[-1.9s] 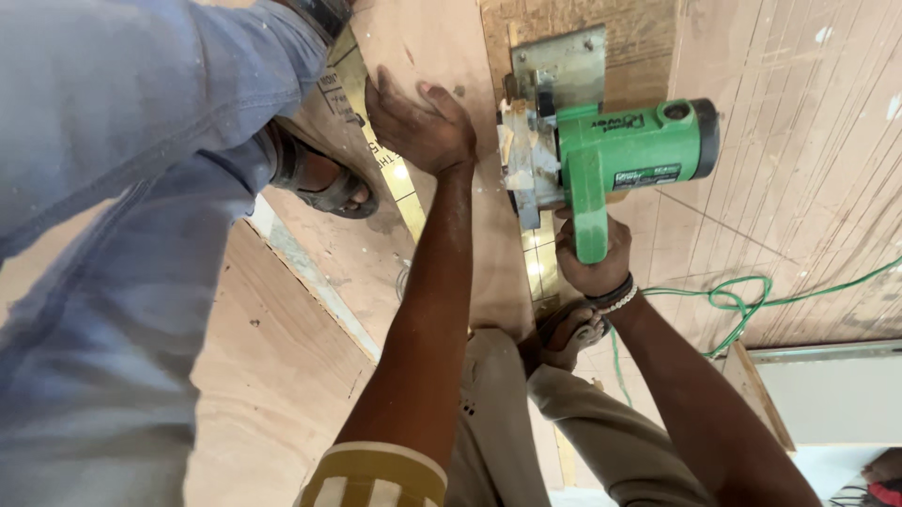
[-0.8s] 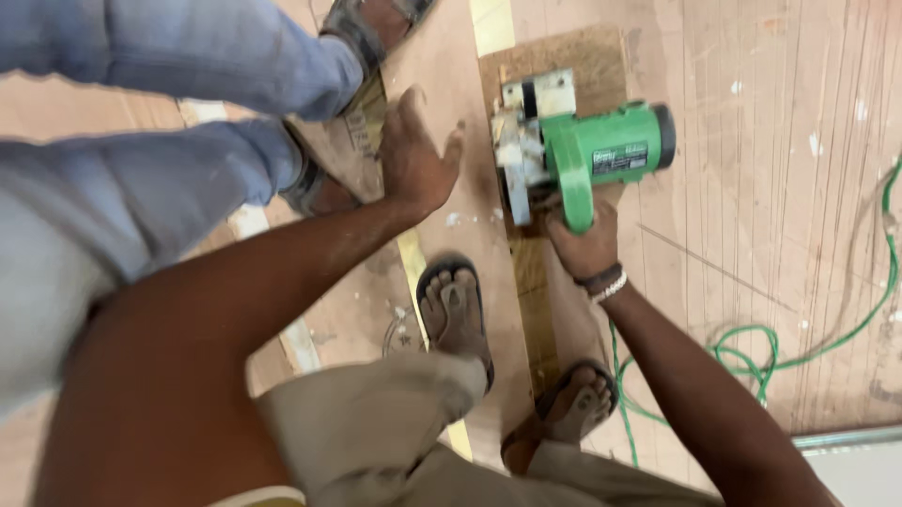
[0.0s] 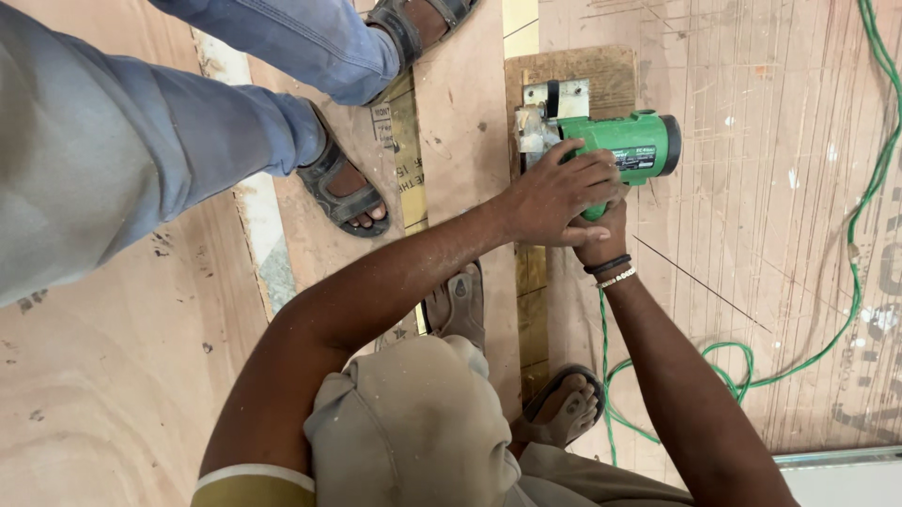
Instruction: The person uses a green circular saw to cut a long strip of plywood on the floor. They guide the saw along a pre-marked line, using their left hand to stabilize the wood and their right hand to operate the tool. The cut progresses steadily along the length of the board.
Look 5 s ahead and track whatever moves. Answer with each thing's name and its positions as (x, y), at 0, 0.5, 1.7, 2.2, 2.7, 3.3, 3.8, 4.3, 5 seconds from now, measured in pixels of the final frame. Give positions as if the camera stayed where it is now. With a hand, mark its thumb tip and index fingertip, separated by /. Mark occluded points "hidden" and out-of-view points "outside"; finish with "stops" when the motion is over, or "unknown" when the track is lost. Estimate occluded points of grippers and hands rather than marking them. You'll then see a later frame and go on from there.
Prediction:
green circular saw: (585, 148) (586, 141) (591, 117) (591, 113) (592, 105) (591, 98) (590, 90) (590, 81) (592, 72)
left hand: (601, 238)/(616, 193) (603, 232)/(612, 192) (603, 213)/(614, 175) (601, 207)/(616, 170) (601, 197)/(617, 164) (601, 187)/(616, 156) (603, 177)/(618, 147) (602, 167)/(617, 139) (603, 158)/(617, 128)
right hand: (564, 203)/(577, 182) (561, 201)/(574, 175) (563, 194)/(569, 173) (561, 192)/(565, 173) (559, 187)/(562, 164) (558, 181)/(565, 156) (558, 170)/(564, 146) (557, 162)/(564, 137) (558, 155)/(566, 131)

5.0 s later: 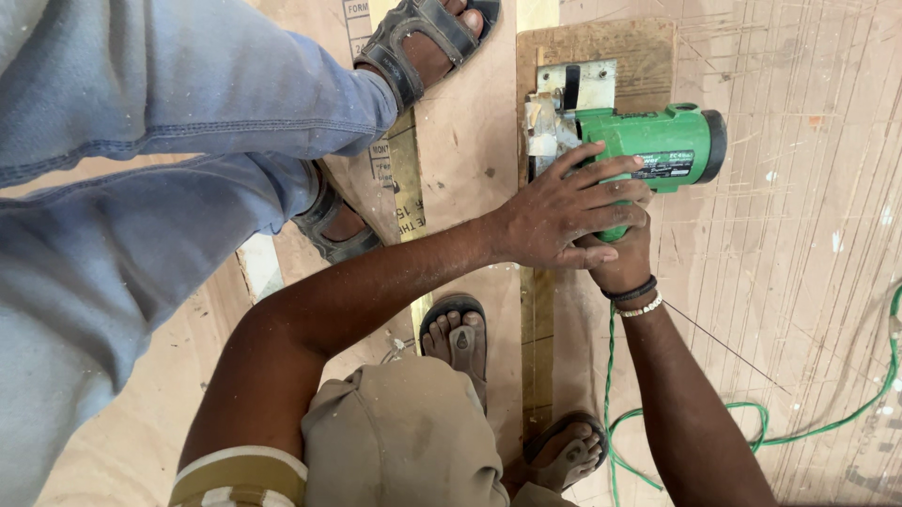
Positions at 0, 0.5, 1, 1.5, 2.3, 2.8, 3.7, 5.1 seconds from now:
green circular saw: (615, 144) (616, 134) (616, 126) (617, 118) (617, 104) (615, 90) (615, 75) (615, 50)
left hand: (621, 258)/(639, 219) (621, 248)/(640, 210) (622, 241)/(641, 200) (622, 229)/(642, 191) (624, 214)/(645, 173) (625, 202)/(644, 163) (627, 185)/(644, 146) (628, 161)/(651, 122)
right hand: (571, 225)/(581, 198) (571, 217)/(583, 191) (572, 207)/(582, 182) (573, 198)/(578, 174) (573, 184)/(583, 154) (574, 173)/(581, 143) (576, 162)/(580, 138) (581, 142)/(592, 111)

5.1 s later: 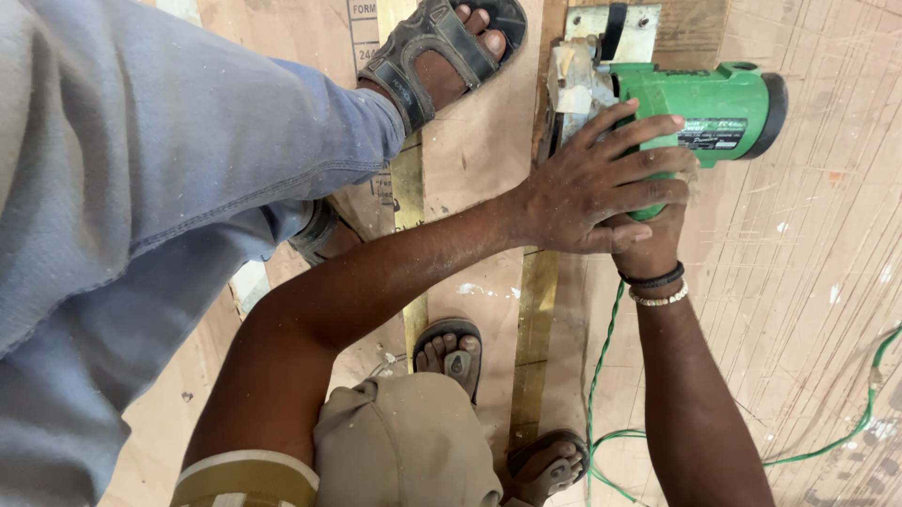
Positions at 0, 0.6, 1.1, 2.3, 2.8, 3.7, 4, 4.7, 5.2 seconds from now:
green circular saw: (650, 104) (654, 94) (655, 81) (661, 63) (663, 44) (668, 16) (672, 4) outside outside
left hand: (654, 232)/(681, 189) (660, 220)/(685, 177) (665, 207)/(689, 163) unknown
right hand: (601, 190)/(615, 160) (603, 175)/(628, 139) (604, 163)/(625, 127) (606, 143)/(615, 142) (608, 135)/(615, 127) (615, 111)/(623, 98) (614, 101)/(622, 90) (618, 76)/(628, 63) (621, 58)/(628, 43)

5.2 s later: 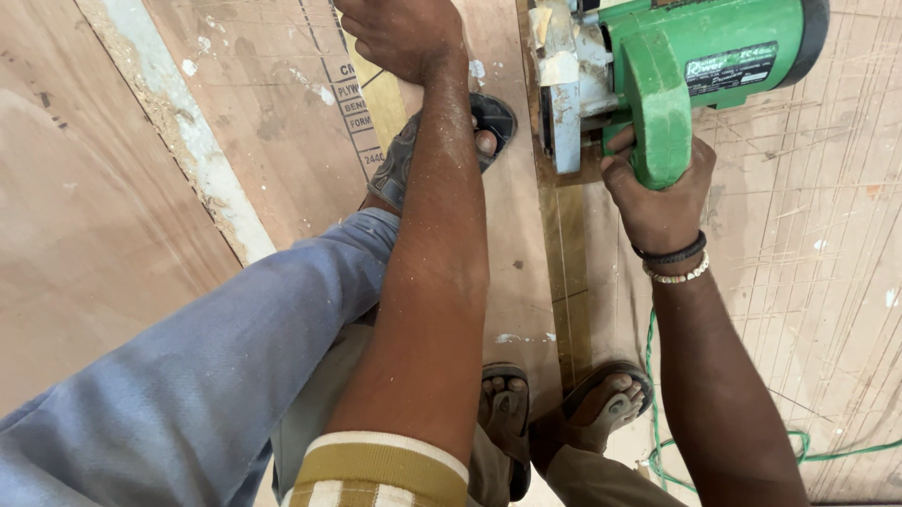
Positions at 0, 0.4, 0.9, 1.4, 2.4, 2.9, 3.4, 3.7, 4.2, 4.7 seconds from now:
green circular saw: (653, 59) (655, 50) (651, 37) (648, 19) outside outside outside outside outside outside
right hand: (608, 159)/(613, 147) (610, 148)/(614, 136) (607, 137)/(609, 126) (608, 122)/(611, 112) (612, 91)/(611, 88) (609, 76)/(610, 77) (609, 63)/(613, 52) (609, 59)/(611, 54) (605, 47)/(608, 36) (608, 39)/(608, 25)

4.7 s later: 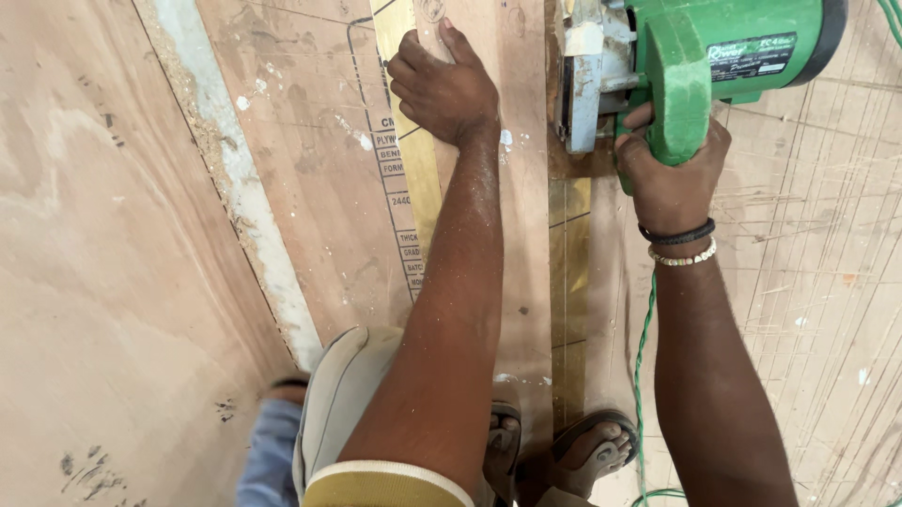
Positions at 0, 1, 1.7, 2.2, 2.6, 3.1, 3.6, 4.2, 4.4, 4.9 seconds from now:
green circular saw: (674, 52) (679, 10) outside outside outside outside outside outside outside outside
right hand: (629, 137)/(630, 127) (634, 114)/(633, 102) (628, 108)/(636, 94) (628, 82)/(637, 65) (630, 85)/(633, 73) (632, 65)/(635, 52) (632, 53)/(638, 38) (631, 40)/(637, 26) (630, 30)/(636, 14) (634, 13)/outside

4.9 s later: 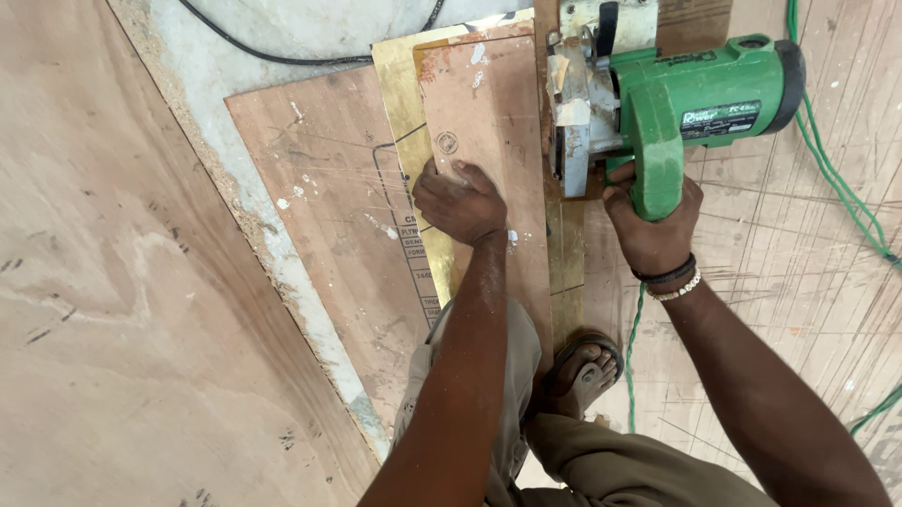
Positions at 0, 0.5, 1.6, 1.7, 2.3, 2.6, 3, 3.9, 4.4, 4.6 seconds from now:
green circular saw: (651, 101) (646, 92) (611, 85) (611, 82) (618, 71) (616, 67) (615, 63) (614, 50) (614, 41) (618, 37)
right hand: (611, 190)/(614, 180) (614, 180)/(616, 168) (619, 158)/(626, 146) (620, 158)/(625, 146) (629, 150)/(630, 133) (627, 148)/(630, 125) (624, 142)/(627, 120) (624, 131)/(624, 109) (632, 124)/(625, 98) (632, 121)/(626, 94)

